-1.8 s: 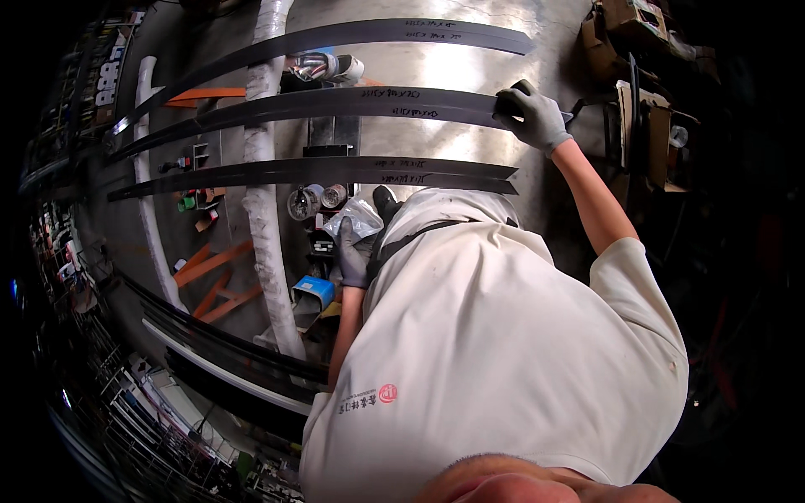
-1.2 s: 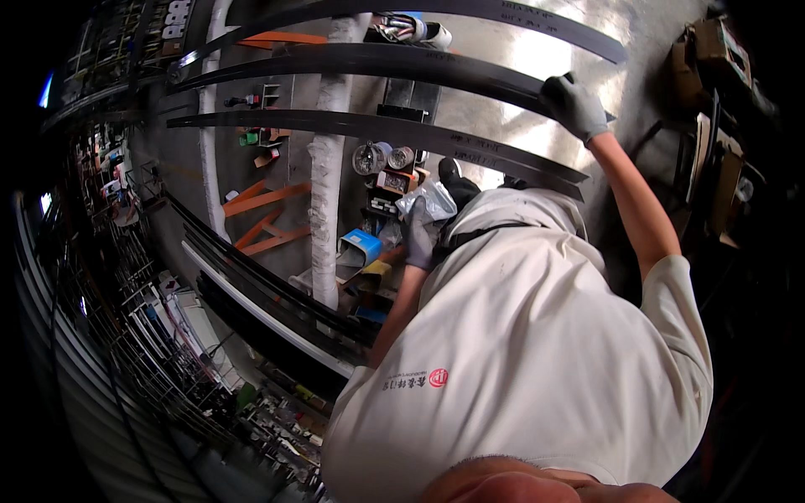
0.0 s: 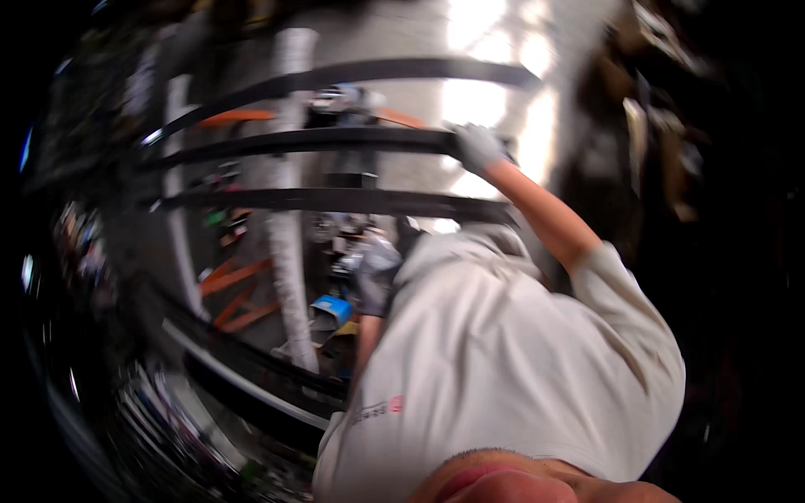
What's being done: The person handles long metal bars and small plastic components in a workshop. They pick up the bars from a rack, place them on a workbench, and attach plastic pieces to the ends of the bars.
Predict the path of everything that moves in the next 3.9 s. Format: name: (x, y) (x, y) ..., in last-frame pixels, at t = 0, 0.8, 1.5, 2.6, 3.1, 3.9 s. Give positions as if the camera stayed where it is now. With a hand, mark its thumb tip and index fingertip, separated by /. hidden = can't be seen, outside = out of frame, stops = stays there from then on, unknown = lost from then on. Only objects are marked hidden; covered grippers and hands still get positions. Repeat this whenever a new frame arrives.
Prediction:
stacked dark metal bars: (308, 140) (282, 122) (286, 127) (321, 129) (328, 134) (320, 142)
small clear plastic bag of parts: (374, 249) (381, 249) (377, 259) (382, 255) (367, 247) (387, 167)
left hand: (365, 256)/(372, 248) (381, 249)/(383, 241) (369, 258)/(374, 248) (375, 255)/(378, 248) (361, 250)/(364, 241) (390, 165)/(400, 165)
right hand: (453, 146)/(451, 131) (465, 145)/(468, 142) (457, 156)/(464, 150) (468, 160)/(474, 147) (462, 168)/(461, 138) (404, 177)/(408, 154)

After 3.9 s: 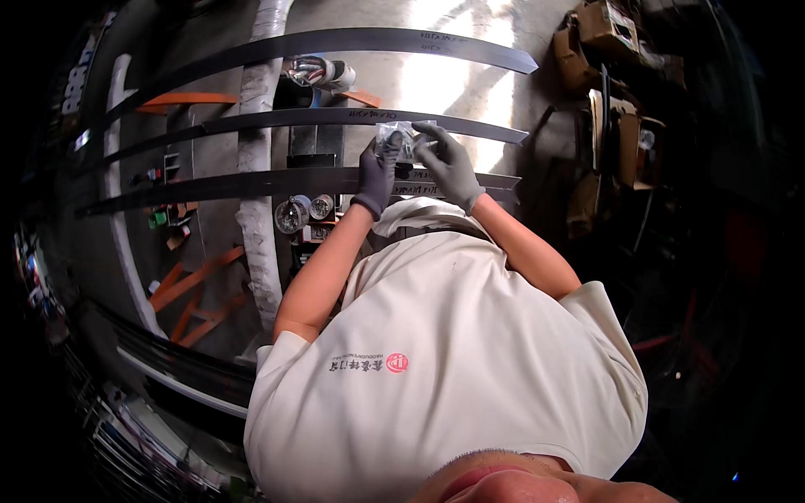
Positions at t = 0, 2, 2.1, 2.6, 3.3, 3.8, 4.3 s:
pair of dark mitred metal bars: (270, 184) (270, 184) (270, 184) (304, 182) (319, 181) (298, 242) (292, 233)
small clear plastic bag of parts: (396, 141) (449, 124) stops
left hand: (395, 139)/(398, 139) (420, 116)/(406, 105) (417, 119)/(405, 100) (393, 130)/(392, 117) (493, 200)/(506, 167) (462, 267)/(461, 252) (489, 280)/(482, 262)
right hand: (416, 152)/(416, 127) (480, 137)/(493, 121) (483, 153)/(497, 136) (501, 187)/(512, 175) (581, 199)/(584, 191) (578, 245)/(579, 244) (643, 179)/(645, 179)

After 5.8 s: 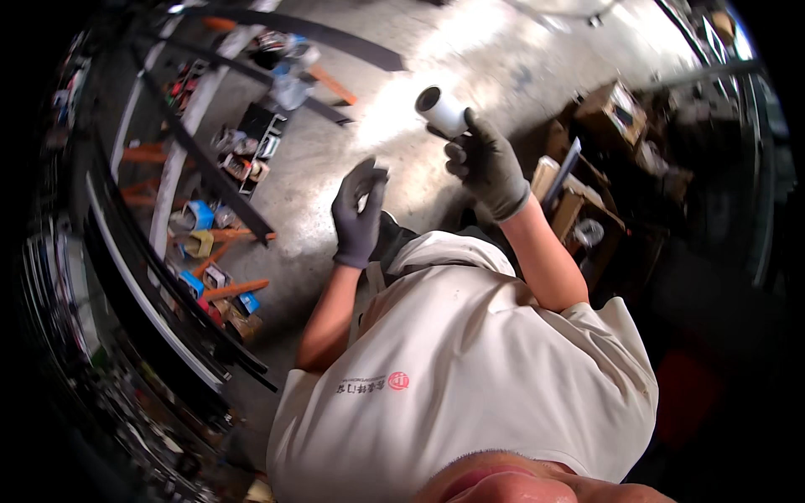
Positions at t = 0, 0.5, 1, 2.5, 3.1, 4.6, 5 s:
stacked dark metal bars: (239, 67) (239, 67) (239, 67) (239, 67) (239, 67) (209, 59) (209, 56)
small clear plastic bag of parts: (291, 91) (291, 91) (291, 91) (291, 91) (291, 91) (306, 103) (305, 99)
roll of clear wrapping film: (441, 111) (272, 129) (264, 52) (276, 62) (290, 67) hidden hidden
left hand: (381, 187)/(370, 165) (262, 150)/(257, 146) (244, 75)/(242, 74) (234, 74)/(239, 67) (264, 107)/(274, 106) (301, 92)/(309, 91) (304, 90)/(311, 90)
right hand: (474, 113)/(443, 122) (297, 118)/(286, 129) (290, 40)/(267, 61) (275, 42)/(274, 57) (280, 79)/(287, 66) (327, 106)/(325, 101) (331, 97)/(326, 103)

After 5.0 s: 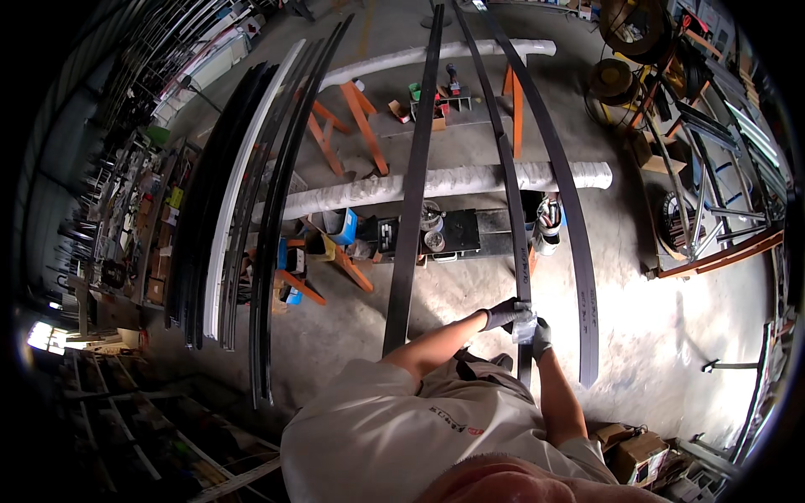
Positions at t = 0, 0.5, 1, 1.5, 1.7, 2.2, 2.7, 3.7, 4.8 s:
stacked dark metal bars: (507, 163) (498, 170) (501, 168) (512, 211) (516, 227) (518, 213) (524, 222) (508, 240) (513, 245)
small clear plastic bag of parts: (525, 326) (519, 325) (519, 326) (522, 314) (515, 317) (514, 322) (519, 320) (502, 326) (515, 331)
roll of clear wrapping film: hidden hidden hidden hidden (481, 318) (513, 316) (545, 313) hidden hidden
left hand: (531, 316)/(533, 317) (528, 313)/(531, 314) (528, 314)/(532, 313) (499, 309)/(495, 308) (486, 310)/(489, 293) (551, 318)/(554, 311) (534, 302)/(531, 272) (506, 324)/(507, 325) (527, 314)/(526, 315)
right hand: (531, 318)/(523, 315) (530, 316)/(521, 315) (525, 317)/(521, 310) (520, 320)/(522, 310) (518, 319)/(522, 311) (516, 316)/(514, 321) (539, 312)/(547, 302) (498, 339)/(495, 334) (526, 346)/(527, 336)

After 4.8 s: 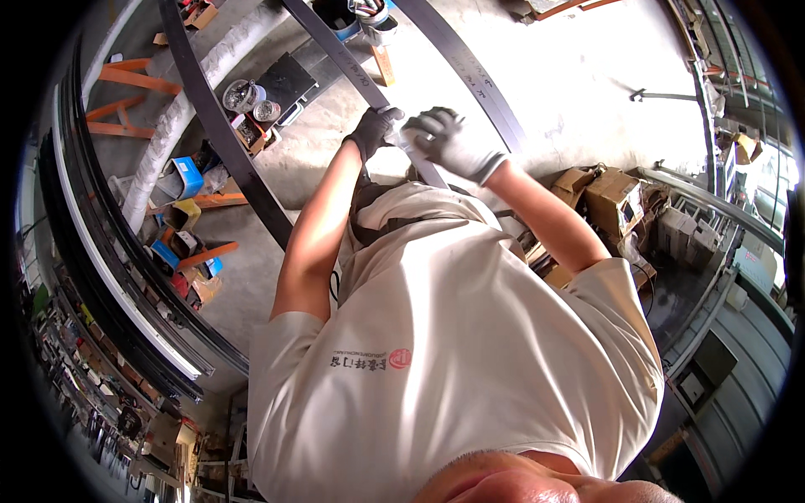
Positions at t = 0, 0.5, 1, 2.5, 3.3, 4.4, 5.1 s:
stacked dark metal bars: (337, 53) (334, 53) (335, 58) (324, 43) (330, 46) (314, 36) (317, 36)
small clear plastic bag of parts: (402, 136) (396, 134) (396, 131) (395, 129) (388, 118) (392, 129) (395, 130)
left hand: (404, 112)/(404, 112) (390, 113)/(397, 112) (388, 130)/(393, 133) (349, 85)/(371, 89) (372, 148)/(372, 136) (372, 104)/(384, 109) (380, 144)/(377, 142)
right hand: (422, 148)/(415, 137) (403, 136)/(398, 124) (403, 132)/(394, 122) (396, 130)/(389, 120) (382, 165)/(353, 151) (398, 128)/(391, 119) (407, 151)/(402, 145)

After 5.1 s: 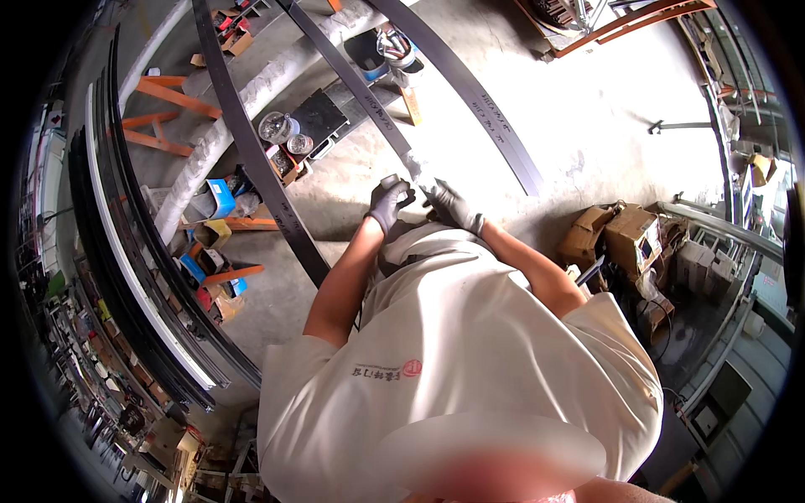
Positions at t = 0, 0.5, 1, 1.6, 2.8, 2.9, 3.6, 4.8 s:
stacked dark metal bars: (348, 78) (337, 72) (307, 44) (317, 34) (343, 227) (348, 230) (237, 266) (181, 243)
pair of dark mitred metal bars: (247, 145) (247, 145) (247, 145) (247, 145) (247, 145) (247, 145) (247, 145) (266, 164)
small clear plastic bag of parts: (420, 171) (410, 166) (409, 167) (419, 156) (478, 390) (478, 390) (429, 387) (234, 289)
roll of clear wrapping film: (402, 195) hidden hidden (348, 233) (403, 301) (404, 304) (331, 325) (279, 362)
left hand: (406, 185)/(403, 182) (428, 181)/(418, 171) (553, 223)/(553, 211) (367, 225)/(351, 218) (416, 293)/(421, 280) (417, 295)/(422, 284) (329, 314)/(337, 303) (270, 352)/(272, 342)
right hand: (431, 192)/(426, 185) (432, 207)/(433, 192) (431, 195)/(436, 182) (434, 211)/(436, 198) (482, 373)/(488, 357) (481, 372)/(487, 356) (447, 360)/(451, 348) (314, 290)/(332, 265)

